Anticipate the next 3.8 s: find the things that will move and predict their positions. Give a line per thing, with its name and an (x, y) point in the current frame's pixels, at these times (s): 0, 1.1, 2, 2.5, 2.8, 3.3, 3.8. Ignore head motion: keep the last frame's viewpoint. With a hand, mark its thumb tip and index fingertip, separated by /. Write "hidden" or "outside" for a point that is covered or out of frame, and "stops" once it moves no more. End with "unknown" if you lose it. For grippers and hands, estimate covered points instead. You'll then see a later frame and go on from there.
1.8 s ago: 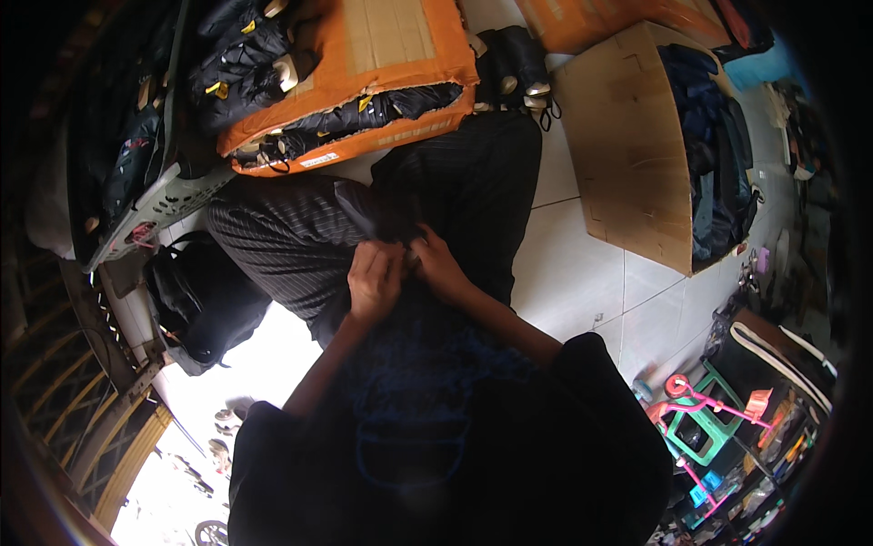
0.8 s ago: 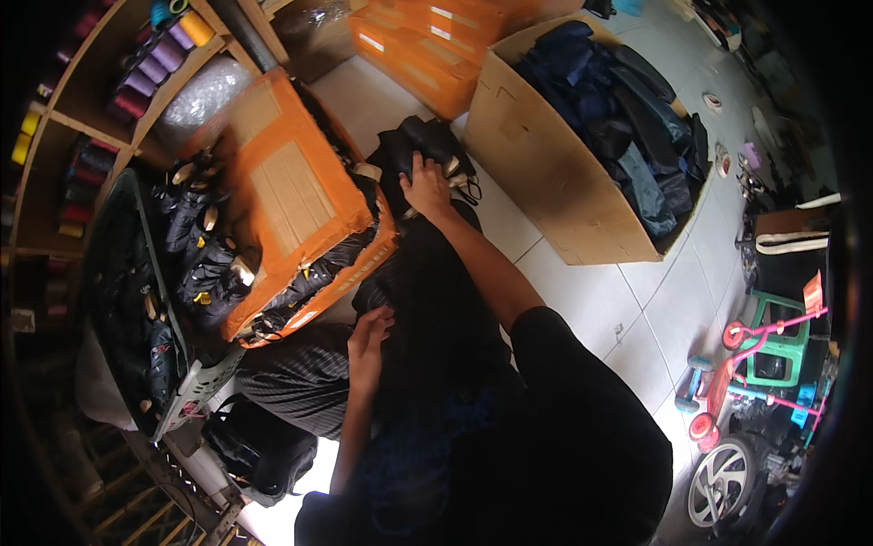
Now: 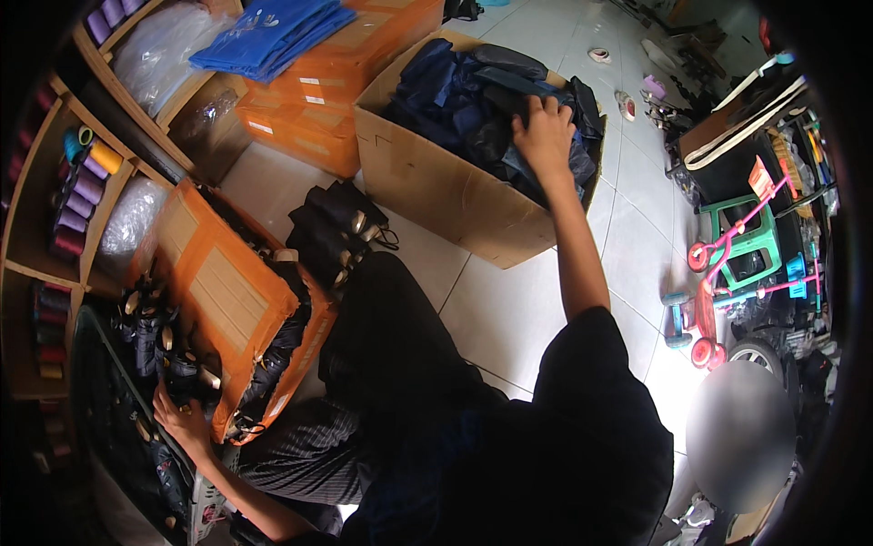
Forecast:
black folded umbrella with yellow tag: (184, 386) (218, 448) (316, 414) (381, 406) (362, 427) (389, 393) (406, 381)
dark fabric umbrella sleeve: (525, 126) (306, 313) (336, 353) (340, 384) (308, 406) (316, 400) (331, 398)
left hand: (187, 404)/(159, 377) (202, 461)/(214, 419) (347, 428)/(307, 400) (398, 413)/(380, 388) (324, 404)/(310, 414) (341, 415)/(332, 414) (348, 410)/(341, 411)
right hand: (519, 118)/(529, 103) (320, 308)/(318, 309) (341, 360)/(327, 356) (416, 423)/(392, 402) (389, 438)/(358, 410) (426, 393)/(389, 369) (422, 389)/(406, 364)

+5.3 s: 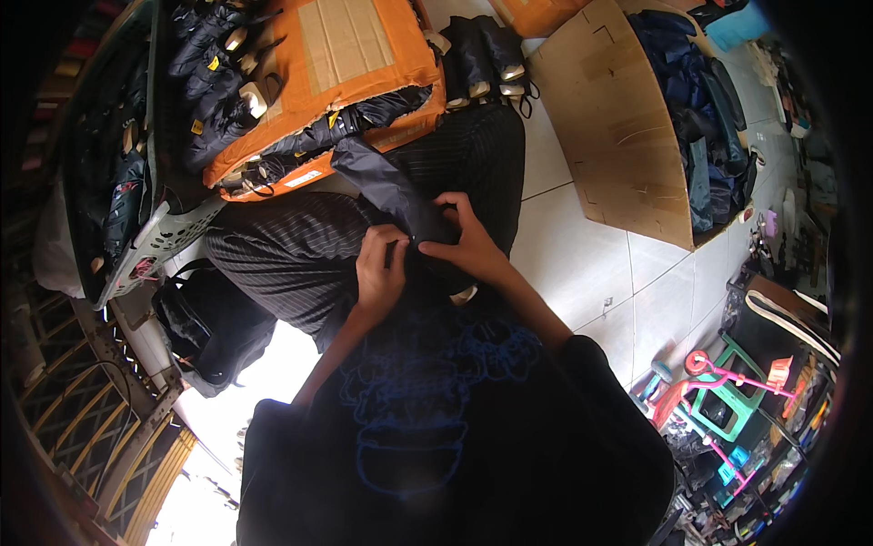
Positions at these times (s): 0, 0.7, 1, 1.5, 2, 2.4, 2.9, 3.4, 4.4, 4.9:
black folded umbrella with yellow tag: (436, 253) (414, 261) (418, 266) (436, 265) (440, 266) (445, 270) (442, 270) (440, 272) (440, 280) (424, 212)
dark fabric umbrella sleeve: (382, 184) (392, 193) (400, 206) (444, 195) (444, 199) (449, 211) (447, 207) (441, 214) (440, 249) (426, 188)
left hand: (402, 241)/(401, 239) (415, 246)/(412, 234) (425, 265)/(416, 247) (426, 271)/(423, 248) (435, 278)/(427, 265) (431, 285)/(432, 273) (424, 275)/(428, 266) (422, 278)/(423, 278) (422, 313)/(420, 308) (428, 286)/(404, 201)
right hand: (423, 251)/(435, 203) (420, 232)/(420, 225) (418, 250)/(415, 238) (448, 236)/(445, 211) (439, 242)/(428, 236) (440, 257)/(430, 254) (444, 259)/(428, 244) (445, 260)/(435, 246) (428, 293)/(430, 287) (423, 200)/(403, 206)

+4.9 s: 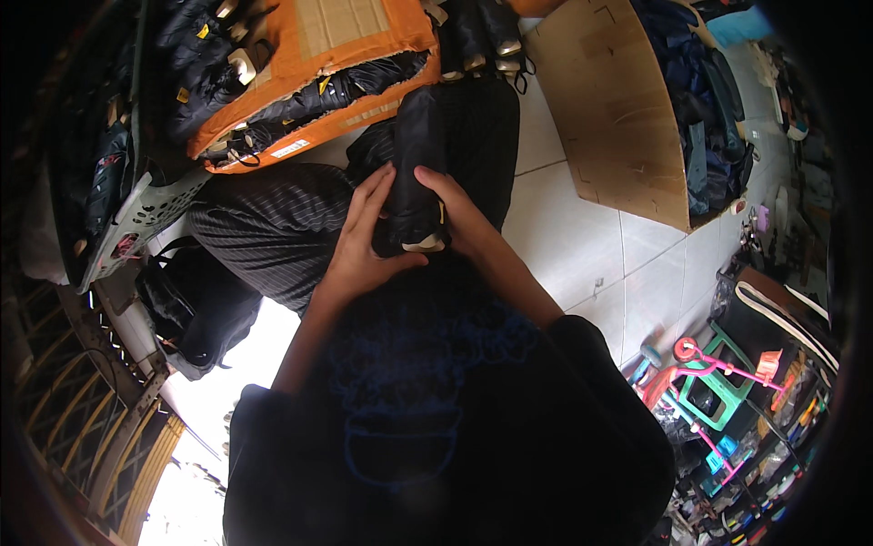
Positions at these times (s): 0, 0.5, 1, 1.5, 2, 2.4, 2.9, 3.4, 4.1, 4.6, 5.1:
black folded umbrella with yellow tag: (417, 180) (411, 154) (413, 133) (431, 102) (458, 38) (455, 30) (444, 28) stops
dark fabric umbrella sleeve: (419, 157) (411, 140) (411, 118) (426, 88) (456, 30) (452, 24) (444, 24) stops
dark fabric umbrella sleeve: hidden hidden hidden hidden hidden (749, 171) (753, 163) (757, 152) (451, 73) (286, 108) (218, 169)
left hand: (419, 259)/(396, 169) (417, 233)/(394, 180) (403, 213)/(387, 170) (411, 77)/(436, 80) (411, 118)/(422, 121) (411, 135)/(422, 136) (387, 129)/(397, 132) (385, 134)/(394, 134) (459, 127)/outside (337, 122)/(275, 64) (265, 171)/(202, 148)
right hand: (416, 168)/(395, 175) (406, 169)/(388, 175) (419, 143)/(404, 128) (440, 140)/(458, 109) (453, 59)/(475, 52) (450, 72)/(457, 52) (732, 151)/(743, 150) (743, 165)/(751, 173) (464, 51)/(489, 57) (267, 64)/(292, 66) (216, 126)/(196, 93)

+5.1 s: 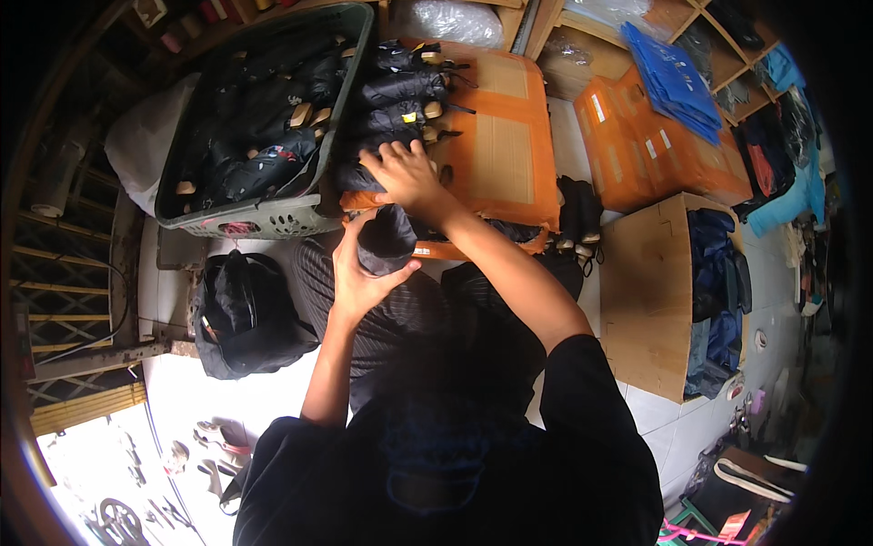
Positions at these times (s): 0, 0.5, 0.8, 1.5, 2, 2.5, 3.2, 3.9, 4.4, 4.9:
black folded umbrella with yellow tag: (389, 175) (508, 222) (533, 261) (545, 268) (545, 268) (540, 288) (519, 322) (507, 335) (509, 338) (512, 340)
dark fabric umbrella sleeve: (386, 239) (421, 244) (449, 253) (478, 274) (479, 267) (489, 290) (490, 326) (491, 340) (497, 340) (499, 343)
left hand: (416, 262)/(378, 213) (421, 271)/(424, 211) (445, 280)/(464, 222) (470, 300)/(493, 248) (476, 290)/(493, 240) (492, 319)/(501, 269) (504, 353)/(499, 316) (499, 365)/(496, 327) (502, 361)/(507, 332) (503, 363)/(504, 332)
right hand: (372, 196)/(371, 159) (522, 250)/(515, 197) (555, 289)/(542, 236) (567, 290)/(559, 247) (565, 295)/(563, 253) (563, 309)/(550, 269) (544, 339)/(523, 316) (523, 352)/(505, 335) (519, 352)/(498, 318) (520, 357)/(505, 334)

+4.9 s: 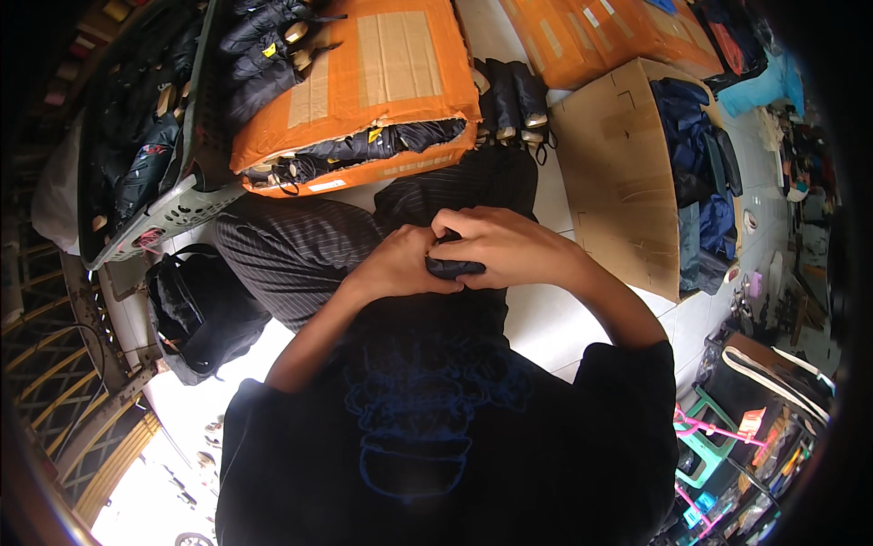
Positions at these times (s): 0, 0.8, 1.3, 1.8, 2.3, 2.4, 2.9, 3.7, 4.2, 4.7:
black folded umbrella with yellow tag: (457, 259) (450, 254) (458, 263) (455, 276) (452, 276) (454, 273) (450, 259) (446, 247) (444, 226) (465, 212)
dark fabric umbrella sleeve: (443, 266) (431, 256) (447, 271) (441, 278) (442, 281) (443, 277) (442, 261) (440, 249) (435, 229) (459, 205)
left hand: (452, 289)/(448, 251) (444, 285)/(442, 237) (459, 292)/(451, 257) (440, 303)/(437, 260) (441, 299)/(434, 266) (439, 293)/(433, 261) (440, 274)/(440, 237) (453, 263)/(448, 218) (471, 251)/(461, 206) (484, 241)/(502, 195)
right hand: (468, 279)/(441, 257) (473, 273)/(443, 250) (478, 282)/(450, 265) (468, 300)/(443, 267) (464, 303)/(445, 274) (470, 301)/(447, 267) (468, 285)/(447, 239) (453, 269)/(451, 210) (459, 256)/(466, 208) (510, 206)/(473, 207)

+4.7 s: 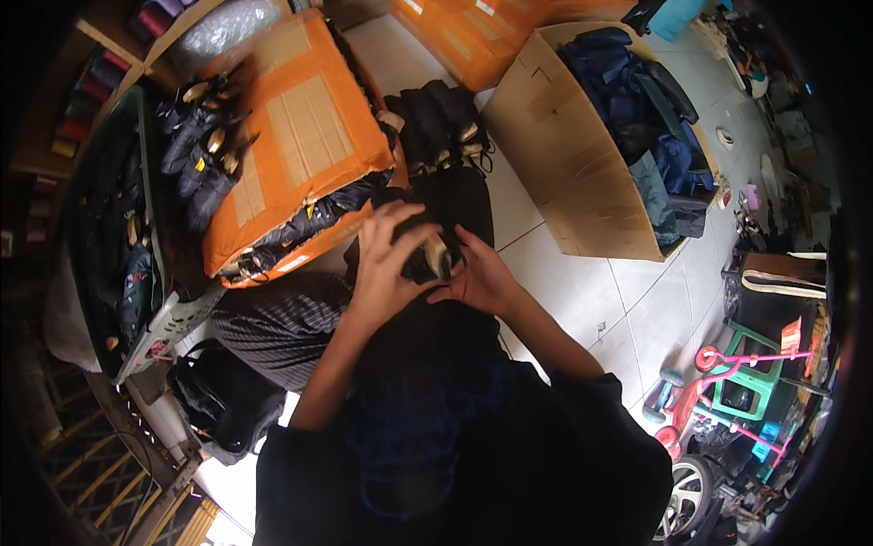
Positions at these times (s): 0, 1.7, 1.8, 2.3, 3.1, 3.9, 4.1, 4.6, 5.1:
black folded umbrella with yellow tag: (420, 248) (447, 106) stops
dark fabric umbrella sleeve: (413, 243) (443, 101) stops
black folded umbrella with yellow tag: (195, 169) (202, 177) (183, 171) (308, 246) (382, 283) (494, 316) (495, 311) (486, 302) (478, 279)
dark fabric umbrella sleeve: (689, 218) (689, 218) (689, 218) (692, 216) (455, 234) (446, 231) (443, 225) (438, 228) (436, 209)
left hand: (438, 273)/(435, 227) (210, 185)/(181, 164) (194, 178)/(165, 167) (256, 237)/(283, 211) (409, 293)/(392, 267) (450, 268)/(450, 260) (455, 267)/(456, 262) (461, 269)/(461, 265) (447, 254)/(440, 249)
right hand: (452, 232)/(424, 242) (577, 142)/(580, 129) (651, 157)/(653, 148) (715, 218)/(717, 223) (465, 279)/(454, 286) (500, 296)/(477, 310) (501, 287)/(476, 298) (473, 291)/(479, 271) (458, 284)/(483, 233)

